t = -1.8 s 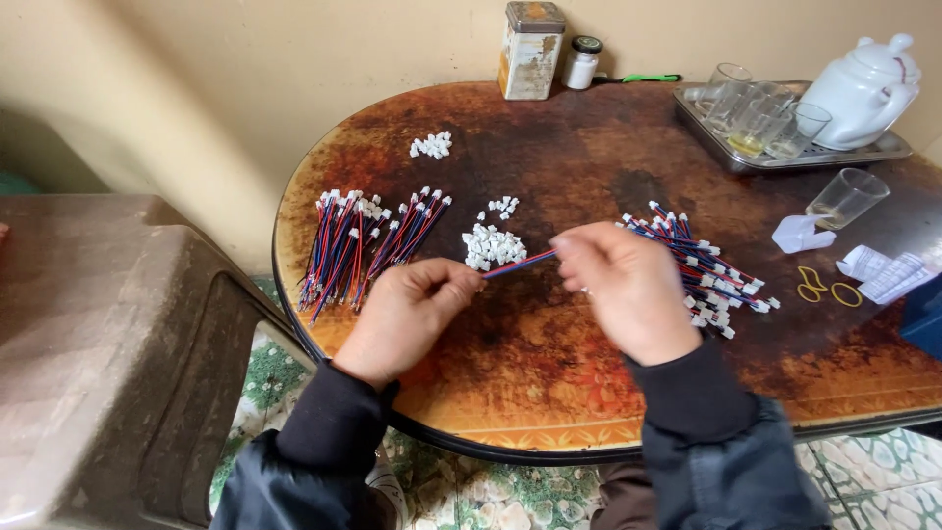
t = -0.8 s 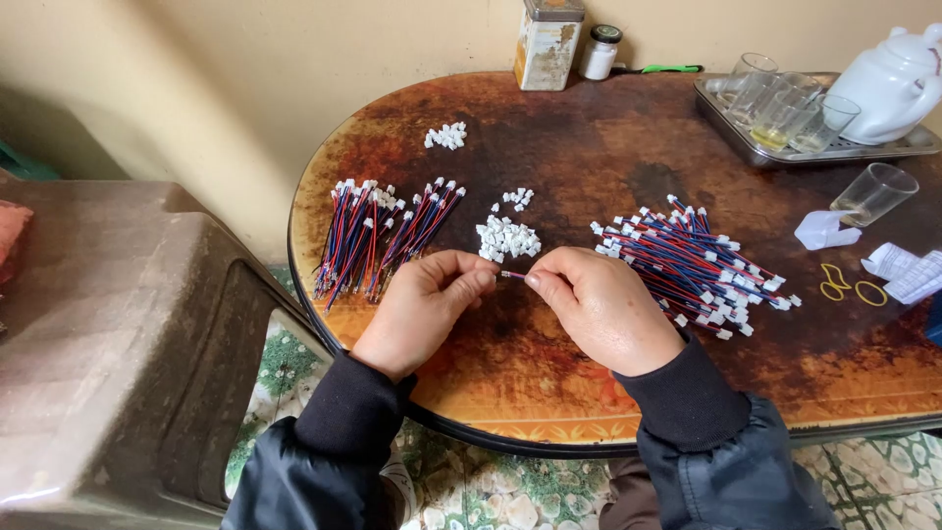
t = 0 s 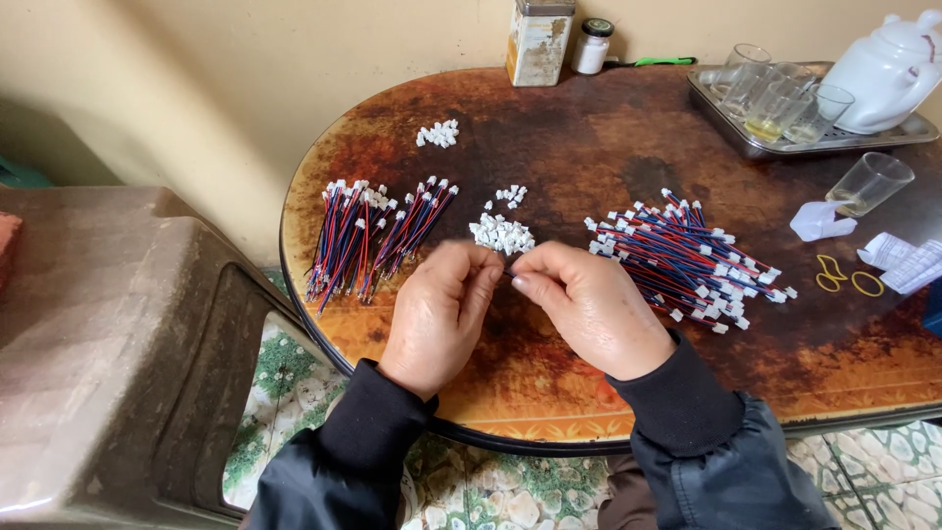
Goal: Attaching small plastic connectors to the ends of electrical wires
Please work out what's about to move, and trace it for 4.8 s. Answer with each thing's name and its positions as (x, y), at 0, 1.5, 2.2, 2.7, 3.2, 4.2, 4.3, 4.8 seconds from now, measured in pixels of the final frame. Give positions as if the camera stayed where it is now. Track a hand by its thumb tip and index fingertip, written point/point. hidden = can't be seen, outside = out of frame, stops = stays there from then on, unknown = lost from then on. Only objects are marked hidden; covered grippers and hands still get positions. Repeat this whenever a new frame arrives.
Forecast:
red, blue and black wire set: (509, 269) (518, 295) (518, 294) (519, 294) (516, 288) (515, 291) (514, 287) (518, 295)
right hand: (520, 273)/(511, 270) (524, 280)/(522, 289) (521, 280)/(521, 286) (525, 280)/(525, 286) (526, 277)/(529, 285) (518, 278)/(520, 285) (523, 274)/(523, 284) (526, 283)/(523, 296)

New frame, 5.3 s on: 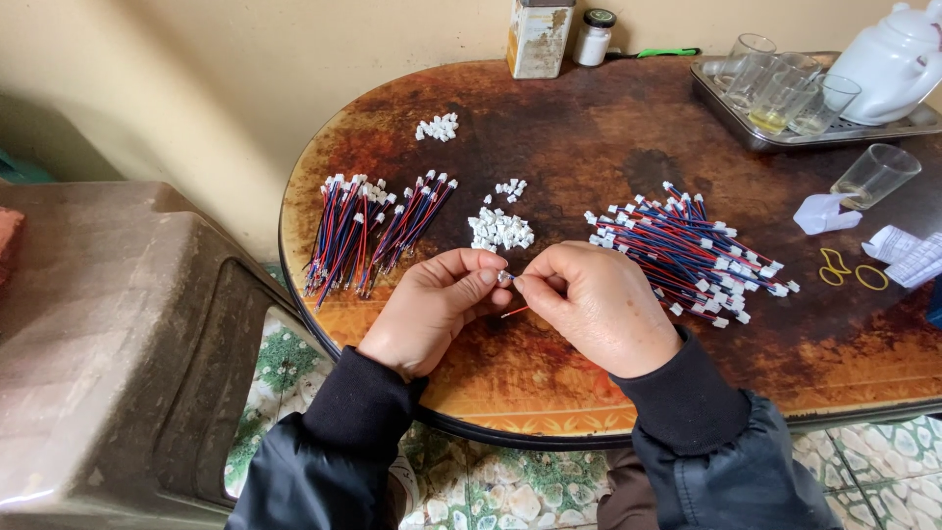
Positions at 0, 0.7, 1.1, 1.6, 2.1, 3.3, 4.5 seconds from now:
red, blue and black wire set: (521, 294) (517, 288) (517, 290) (513, 294) (504, 275) (514, 273) hidden
left hand: (495, 270)/(501, 265) (499, 269)/(506, 264) (502, 271)/(510, 268) (504, 274)/(514, 272) (488, 261)/(496, 263) (487, 267)/(489, 258) (374, 228)/(356, 240)
right hand: (527, 277)/(528, 289) (526, 279)/(524, 286) (522, 280)/(522, 285) (517, 277)/(517, 286) (512, 283)/(507, 280) (520, 270)/(529, 287) (624, 229)/(630, 214)

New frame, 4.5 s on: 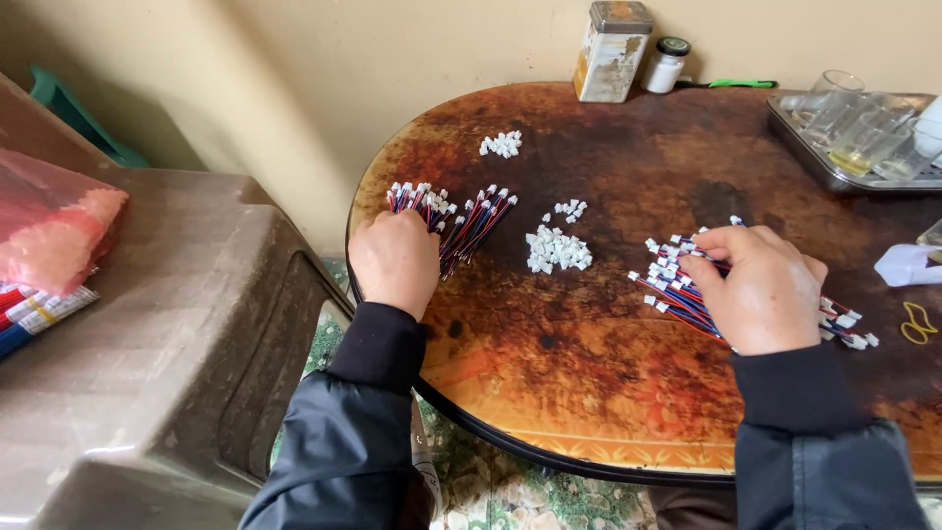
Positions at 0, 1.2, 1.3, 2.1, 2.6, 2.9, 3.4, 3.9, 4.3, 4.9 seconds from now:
red, blue and black wire set: hidden (598, 282) (595, 281) (582, 282) stops
left hand: (436, 234)/(418, 244) (607, 303)/(611, 306) (605, 298)/(607, 305) (562, 301)/(568, 304) (553, 286)/(558, 284) (560, 284)/(562, 284) (564, 277)/(566, 275) (560, 268)/(563, 280) (561, 264)/(563, 280) (562, 274)/(563, 279)
right hand: (688, 259)/(696, 244) (601, 278)/(589, 278) (600, 277)/(588, 279) (586, 294)/(575, 286) (597, 286)/(590, 293) (592, 290)/(585, 297) (597, 282)/(587, 291) stops

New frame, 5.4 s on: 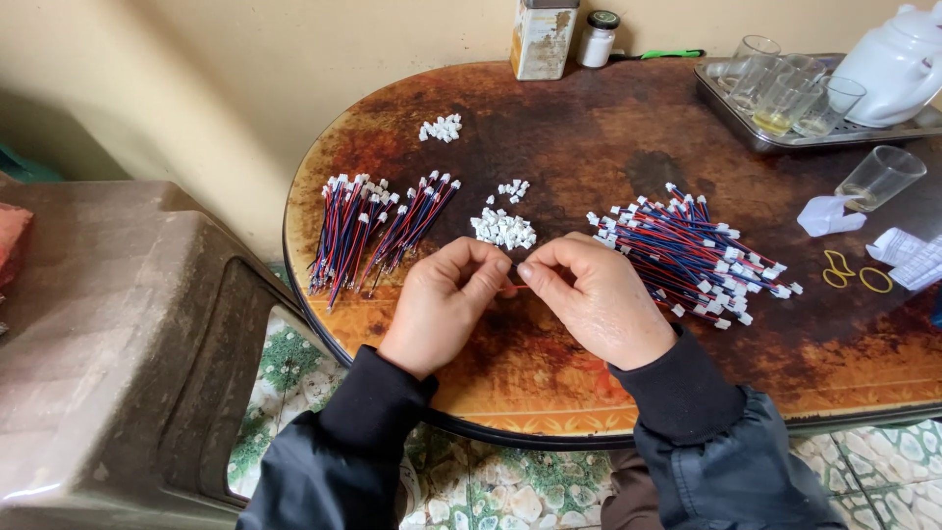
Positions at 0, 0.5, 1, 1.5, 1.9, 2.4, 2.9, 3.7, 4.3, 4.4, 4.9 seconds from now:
red, blue and black wire set: (517, 278) (541, 273) (545, 271) (529, 277) (522, 281) (514, 289) stops
left hand: (509, 261)/(514, 270) (461, 252)/(473, 241) (476, 258)/(480, 249) (485, 275)/(477, 276) (477, 270)/(481, 258) (491, 268)/(496, 260) (494, 276)/(489, 256) (498, 268)/(504, 272) (483, 266)/(497, 261) (475, 268)/(489, 253) (479, 265)/(493, 272)
right hand: (528, 263)/(524, 272) (550, 259)/(541, 266) (554, 257)/(548, 263) (540, 264)/(534, 270) (535, 269)/(529, 275) (521, 276)/(517, 285) (521, 277)/(517, 285) (520, 273)/(516, 278) stops

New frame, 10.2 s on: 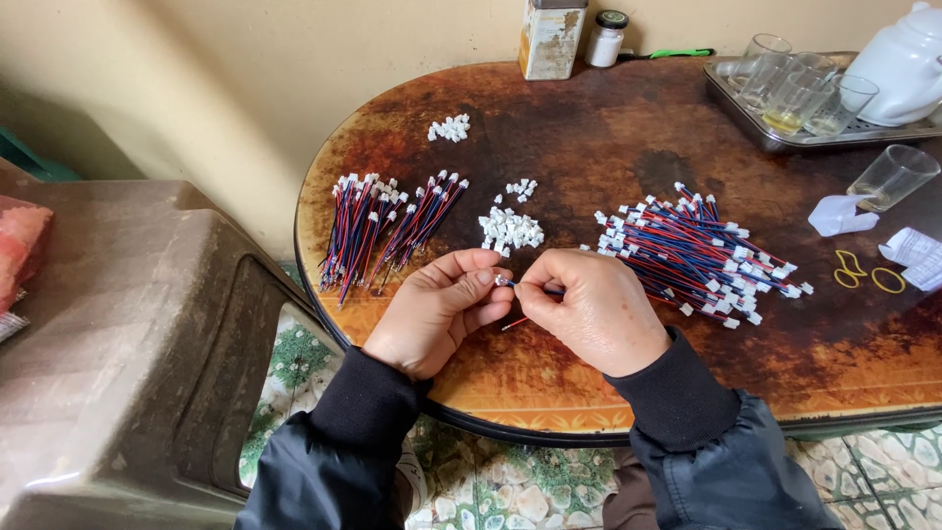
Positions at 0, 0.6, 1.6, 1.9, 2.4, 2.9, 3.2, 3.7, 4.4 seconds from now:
left hand: (490, 270)/(497, 260) (496, 277)/(500, 267) (495, 276)/(503, 268) (498, 277)/(507, 273) (497, 279)/(508, 277) stops

